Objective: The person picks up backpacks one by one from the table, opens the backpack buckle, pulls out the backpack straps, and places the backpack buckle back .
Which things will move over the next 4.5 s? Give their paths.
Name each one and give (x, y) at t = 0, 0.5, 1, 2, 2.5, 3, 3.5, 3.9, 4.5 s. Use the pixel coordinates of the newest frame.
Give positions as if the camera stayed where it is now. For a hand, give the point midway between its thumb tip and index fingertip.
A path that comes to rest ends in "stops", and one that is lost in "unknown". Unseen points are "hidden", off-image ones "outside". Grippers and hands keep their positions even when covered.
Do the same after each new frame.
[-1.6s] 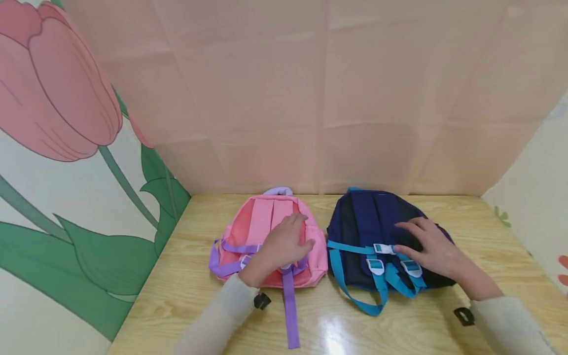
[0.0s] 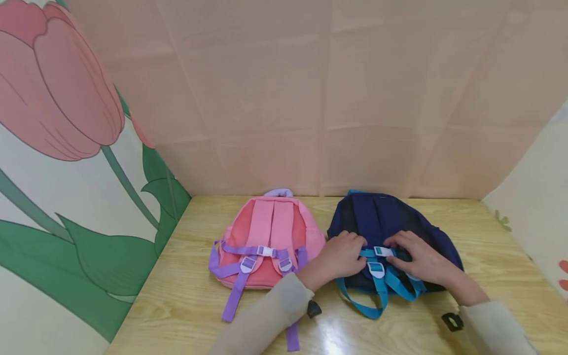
left hand: (376, 252) (377, 255) (378, 256) (390, 254) (390, 253) (388, 253) stops

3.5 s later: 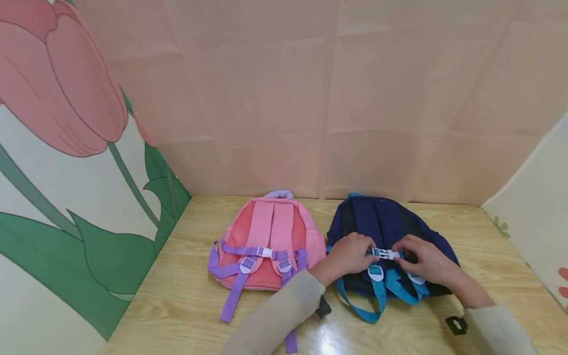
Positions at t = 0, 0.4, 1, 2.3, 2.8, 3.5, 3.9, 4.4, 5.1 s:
right hand: (405, 258) (403, 258) (397, 254) (392, 252) stops

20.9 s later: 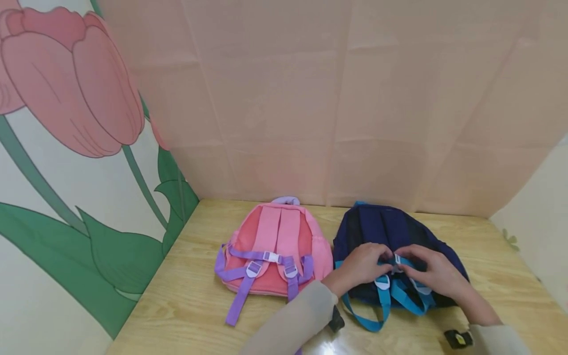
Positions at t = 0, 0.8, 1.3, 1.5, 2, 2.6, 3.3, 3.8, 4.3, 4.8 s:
teal chest strap with white buckle: (397, 259) (402, 260) (404, 260) (405, 260) (407, 261) (411, 261) (415, 260) stops
right hand: (409, 262) (416, 262) (420, 263) (421, 263) (423, 263) (428, 263) (436, 263) (438, 262) (440, 263) (443, 262)

